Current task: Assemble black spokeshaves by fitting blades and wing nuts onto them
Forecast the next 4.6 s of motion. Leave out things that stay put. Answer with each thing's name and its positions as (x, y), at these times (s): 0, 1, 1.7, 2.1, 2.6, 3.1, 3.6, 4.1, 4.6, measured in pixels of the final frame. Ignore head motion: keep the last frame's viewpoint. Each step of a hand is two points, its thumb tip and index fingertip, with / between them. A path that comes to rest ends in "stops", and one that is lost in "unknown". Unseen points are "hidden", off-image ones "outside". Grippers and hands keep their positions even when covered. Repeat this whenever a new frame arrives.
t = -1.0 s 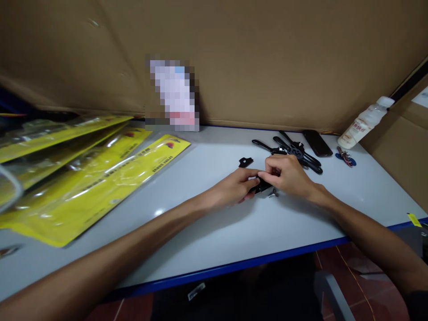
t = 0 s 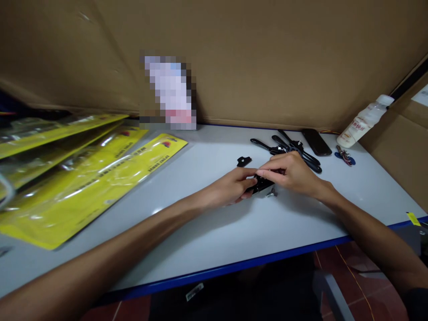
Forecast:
black spokeshave: (263, 183) (262, 183) (263, 184) (264, 183) (263, 185) (262, 183) (269, 152) (272, 146) (262, 152)
left hand: (257, 181)/(266, 182) (257, 181)/(267, 184) (259, 182)/(267, 182) (261, 182)/(266, 180) (265, 183)/(268, 184) (263, 181)/(265, 183) (231, 131)/(239, 139) (220, 149)/(224, 137) (225, 150)/(227, 143)
right hand: (259, 171)/(260, 181) (262, 171)/(267, 184) (263, 171)/(269, 183) (262, 171)/(265, 182) (266, 180)/(266, 178) (258, 173)/(265, 173) (278, 141)/(284, 161) (276, 154)/(280, 158) (273, 149)/(283, 151)

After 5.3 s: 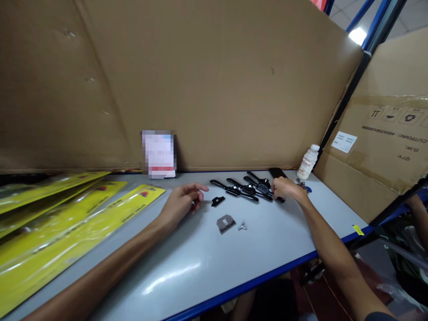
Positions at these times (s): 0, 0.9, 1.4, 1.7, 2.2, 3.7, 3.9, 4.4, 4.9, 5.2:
black spokeshave: (233, 191) (233, 191) (233, 191) (232, 190) (244, 185) (241, 182) stops
black spokeshave: (264, 184) (234, 178) (230, 200) (195, 179) (200, 181) (198, 184) (196, 184) (199, 186) (202, 184) (204, 185)
black spokeshave: (248, 189) (248, 189) (248, 189) (251, 186) (256, 183) (251, 182) stops
gray slotted metal blade: (226, 223) (226, 223) (226, 223) (226, 223) (226, 223) (242, 197) (226, 193) (241, 197) stops
left hand: (202, 196)/(207, 191) (213, 187)/(219, 187) (225, 201)/(214, 214) (198, 180)/(197, 191) (201, 183)/(203, 194) (202, 182)/(205, 193) (197, 180)/(205, 193) (198, 179)/(207, 194) (201, 183)/(206, 195) (202, 185)/(208, 196)
right hand: (275, 199)/(273, 196) (239, 185)/(247, 193) (245, 181)/(246, 196) (239, 194)/(235, 182) (244, 189)/(241, 181) (237, 196)/(233, 196) (222, 199)/(218, 191) (243, 180)/(248, 192) (243, 195)/(238, 194) (240, 202)/(235, 195)

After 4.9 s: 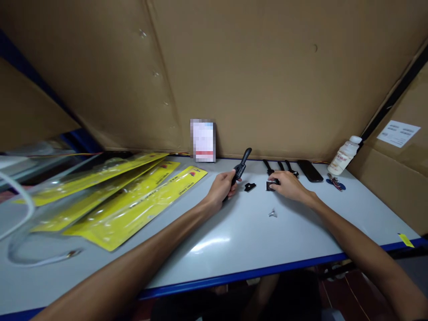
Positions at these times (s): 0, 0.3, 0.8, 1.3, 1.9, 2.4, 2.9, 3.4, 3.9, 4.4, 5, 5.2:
black spokeshave: (239, 170) (241, 171) (244, 174) (239, 170) (238, 171) (239, 172) (240, 171) (241, 172) (246, 174) (253, 178) (256, 180) (250, 176)
gray slotted metal blade: (272, 185) (271, 185) (270, 191) (269, 194) (269, 195) (269, 195) (269, 193) (272, 198) (261, 186) (256, 181) (255, 180) (250, 175)
left hand: (237, 169)/(240, 180) (238, 171)/(242, 182) (239, 172)/(244, 185) (234, 169)/(240, 180) (234, 165)/(240, 179) (236, 167)/(241, 180) (237, 169)/(241, 182) (239, 166)/(242, 182) (243, 170)/(246, 184) (251, 174)/(249, 189) (256, 180)/(253, 192) (248, 176)/(246, 185)
right hand: (272, 185)/(268, 183) (269, 191)/(264, 184) (266, 200)/(264, 189) (265, 188)/(263, 186) (252, 189)/(251, 186) (257, 184)/(257, 184) (268, 197)/(268, 189) (270, 202)/(268, 198) (264, 185)/(268, 185) (259, 183)/(265, 186) (261, 183)/(261, 187) (266, 177)/(264, 180)

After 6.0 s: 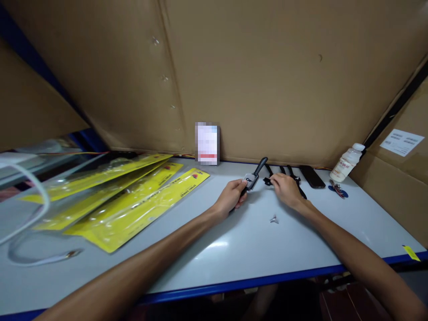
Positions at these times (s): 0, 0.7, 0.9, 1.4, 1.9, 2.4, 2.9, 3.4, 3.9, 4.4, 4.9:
black spokeshave: (251, 181) (256, 187) (257, 187) (259, 192) (258, 191) (259, 192) (257, 191) (258, 192) (258, 191) stops
gray slotted metal blade: (250, 180) (255, 186) (256, 187) (258, 191) (258, 190) (259, 191) (257, 190) hidden hidden hidden hidden
small black cap plate: (268, 181) (271, 175) (270, 181) (265, 186) (266, 181) (269, 177) (258, 188) stops
left hand: (247, 181)/(247, 190) (253, 186)/(251, 196) (255, 186)/(251, 197) (260, 191)/(253, 201) (258, 190)/(252, 200) (257, 189)/(253, 201) (256, 188)/(253, 200) (255, 188)/(251, 201) (260, 189)/(254, 200) (261, 186)/(257, 199) (260, 186)/(254, 201)
right hand: (274, 181)/(270, 184) (273, 172)/(270, 177) (270, 181)/(272, 175) (267, 186)/(262, 185) (267, 183)/(269, 180) (269, 182)/(266, 172) (263, 186)/(267, 187) (263, 187)/(267, 192) (261, 189)/(267, 192) (258, 189)/(260, 194) (258, 188)/(262, 196)

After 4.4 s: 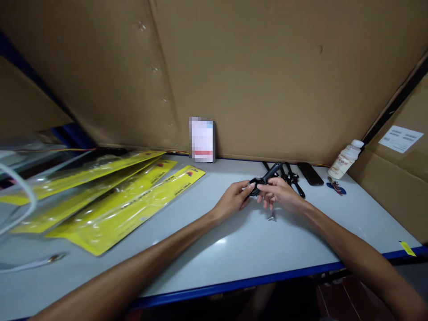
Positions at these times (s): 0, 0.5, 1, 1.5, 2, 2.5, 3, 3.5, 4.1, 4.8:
silver wing nut: (272, 217) (272, 217) (272, 217) (272, 217) (272, 217) (272, 217) (272, 217) (272, 217) (266, 212) (261, 212)
left hand: (259, 184)/(255, 197) (257, 184)/(252, 199) (253, 181)/(249, 196) (252, 181)/(248, 196) (251, 180)/(248, 196) (250, 181)/(248, 196) (249, 181)/(247, 196) (251, 182)/(247, 196) stops
right hand: (256, 187)/(258, 192) (256, 185)/(260, 194) (257, 189)/(258, 190) (256, 188)/(257, 190) (256, 187)/(256, 190) (256, 187)/(256, 190) (254, 188)/(256, 191) (276, 218)/(276, 211) (269, 221)/(268, 215) (262, 218)/(255, 213)

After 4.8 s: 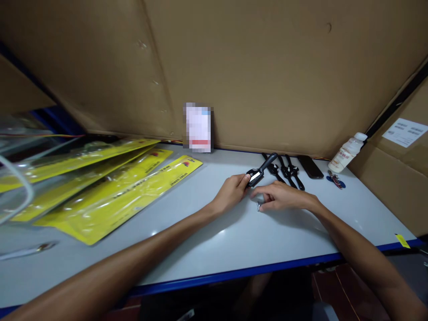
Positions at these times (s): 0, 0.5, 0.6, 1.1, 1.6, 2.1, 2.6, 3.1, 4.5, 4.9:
black spokeshave: (255, 177) (255, 177) (255, 177) (260, 186) (258, 189) (256, 193) (254, 191) (256, 191) (259, 191) (260, 192)
small black cap plate: (255, 176) (255, 176) (255, 176) (260, 184) (258, 188) (257, 192) (255, 190) (256, 190) (259, 190) (260, 191)
silver wing nut: (259, 204) (263, 205) (264, 203) (265, 175) (256, 182) hidden hidden hidden (258, 187) (257, 189)
left hand: (253, 174)/(245, 191) (253, 174)/(247, 190) (253, 174)/(246, 191) (258, 184)/(250, 199) (255, 185)/(251, 198) (253, 189)/(250, 200) (251, 189)/(247, 196) (251, 189)/(257, 193) (257, 192)/(259, 193) (255, 192)/(261, 192)
right hand: (260, 209)/(254, 204) (264, 211)/(266, 208) (263, 210)/(266, 207) (266, 178)/(260, 174) (263, 183)/(251, 182) (265, 185)/(251, 190) (260, 186)/(248, 185) (256, 184)/(252, 187) (258, 179)/(262, 187) (259, 186)/(256, 187)

